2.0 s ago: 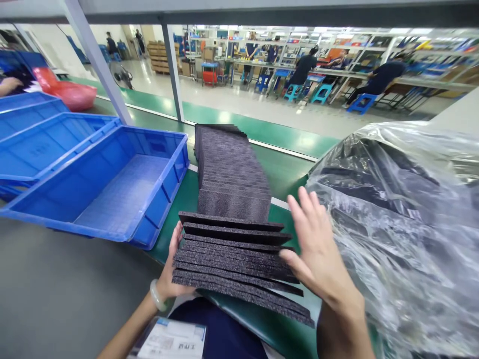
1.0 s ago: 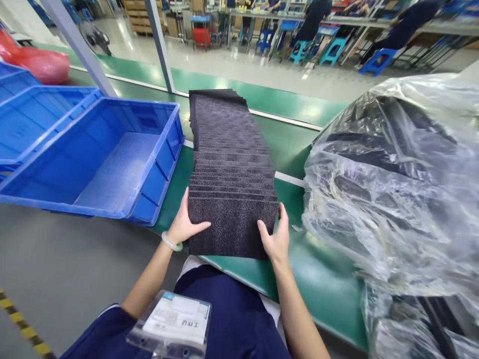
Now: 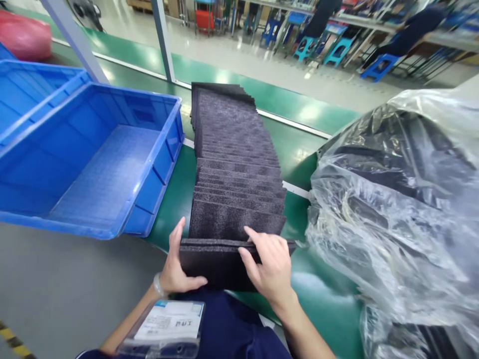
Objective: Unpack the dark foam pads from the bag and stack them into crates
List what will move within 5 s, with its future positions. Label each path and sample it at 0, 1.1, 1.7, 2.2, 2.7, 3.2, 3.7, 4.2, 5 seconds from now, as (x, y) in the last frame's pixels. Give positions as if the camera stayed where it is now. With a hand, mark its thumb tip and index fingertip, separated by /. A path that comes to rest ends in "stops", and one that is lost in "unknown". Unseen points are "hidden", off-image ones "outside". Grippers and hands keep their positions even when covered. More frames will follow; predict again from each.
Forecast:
stack of dark foam pads: (237, 194) (239, 191) (241, 203) (241, 212) (242, 216) (242, 217) (244, 218) (243, 215) (242, 213)
left hand: (206, 276)/(182, 222) (198, 260)/(197, 213) (172, 249)/(196, 207) (164, 230)/(201, 224) (162, 219)/(196, 207) (165, 204)/(200, 198) (173, 191)/(201, 193) (170, 189)/(190, 179) unknown
right hand: (245, 241)/(245, 228) (257, 218)/(257, 220) (259, 202)/(258, 212) (257, 187)/(256, 179) (265, 172)/(259, 166) (260, 172)/(254, 166) (263, 183)/(253, 185) (251, 183)/(252, 187) (246, 164)/(249, 174)

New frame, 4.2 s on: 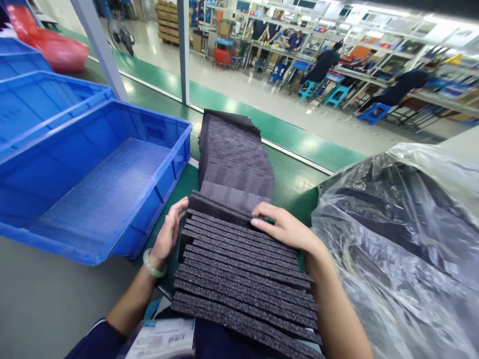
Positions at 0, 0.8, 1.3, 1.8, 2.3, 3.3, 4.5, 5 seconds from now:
stack of dark foam pads: (239, 251) (238, 247) (239, 249) (239, 245) (238, 242) (242, 241) (240, 227) (242, 222)
right hand: (250, 217)/(251, 220) (247, 195)/(249, 205) (252, 177)/(251, 167) (247, 206)/(245, 213) (247, 174)/(247, 171) (246, 163)/(245, 159) (245, 165)/(245, 162) (237, 159)/(235, 165)

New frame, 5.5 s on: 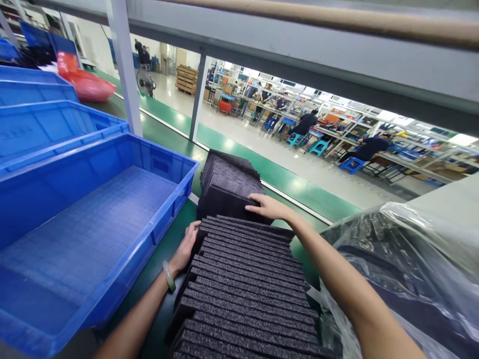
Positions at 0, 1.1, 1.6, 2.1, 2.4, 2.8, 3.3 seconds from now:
stack of dark foam pads: (245, 279) (242, 273) (240, 272) (240, 269) (243, 268) (245, 263) (250, 262)
left hand: (195, 230)/(205, 223) (191, 227)/(196, 213) (185, 222)/(200, 220) (182, 211)/(193, 205) (197, 199)/(206, 201) (205, 198)/(216, 204) (198, 194)/(210, 195)
right hand: (245, 208)/(244, 204) (246, 220)/(246, 222) (239, 188)/(240, 181) (240, 214)/(235, 220) (236, 194)/(235, 201) (236, 191)/(240, 184) (235, 185)/(237, 190)

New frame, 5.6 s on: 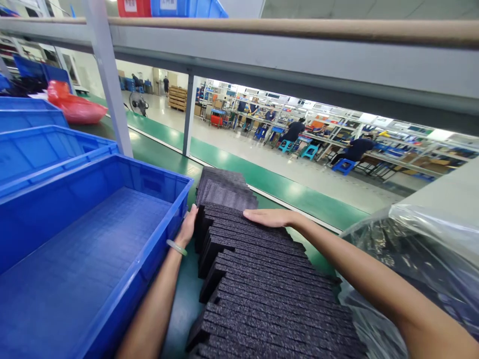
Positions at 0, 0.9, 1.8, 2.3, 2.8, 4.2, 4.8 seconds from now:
stack of dark foam pads: (262, 281) (259, 276) outside (284, 356) (269, 351) (246, 272) (245, 268)
right hand: (245, 213)/(239, 218) (240, 200)/(238, 187) (273, 238)/(257, 233) (256, 243)/(241, 237) (251, 243)/(238, 242) (226, 202)/(227, 196) (224, 191)/(225, 182)

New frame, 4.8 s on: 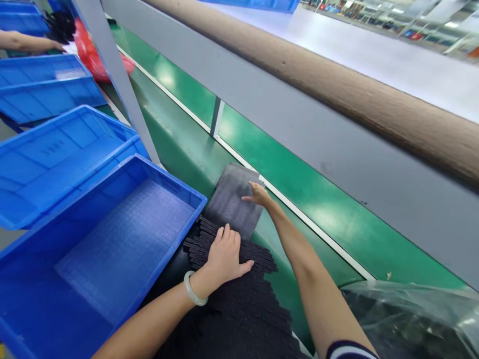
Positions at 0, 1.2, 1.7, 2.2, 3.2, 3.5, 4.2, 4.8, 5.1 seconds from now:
stack of dark foam pads: (234, 297) (225, 259) (231, 271) (234, 283) (216, 300) (219, 306) (215, 310) (215, 316) (218, 338)
clear plastic bag of foam pads: (415, 324) (415, 324) (415, 324) (415, 324) outside outside outside hidden hidden
left hand: (252, 259)/(238, 235) (258, 254)/(240, 230) (257, 252)/(243, 215) (254, 256)/(241, 222) (251, 238)/(236, 210) (249, 239)/(233, 211) (245, 243)/(233, 216) (247, 242)/(233, 217) (251, 249)/(237, 222)
right hand: (242, 198)/(246, 185) (238, 189)/(248, 173) (243, 219)/(238, 212) (243, 202)/(242, 203) outside unknown

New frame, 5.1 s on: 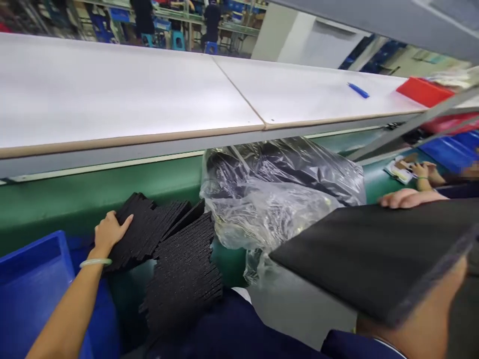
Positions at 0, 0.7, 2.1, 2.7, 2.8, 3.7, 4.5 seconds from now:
stack of dark foam pads: (171, 259) (168, 248) (164, 250) (165, 252) (165, 252) (148, 251) (150, 256)
dark foam pad: (256, 227) (122, 197) hidden hidden hidden hidden hidden
clear plastic bag of foam pads: (281, 199) (281, 199) (281, 199) (267, 198) (266, 198) (259, 194) (259, 194)
left hand: (132, 213)/(115, 212) (134, 214)/(122, 209) (114, 204)/(104, 206) (118, 207)/(108, 210) (118, 208)/(107, 209) (121, 205)/(106, 206) (124, 207)/(116, 212)

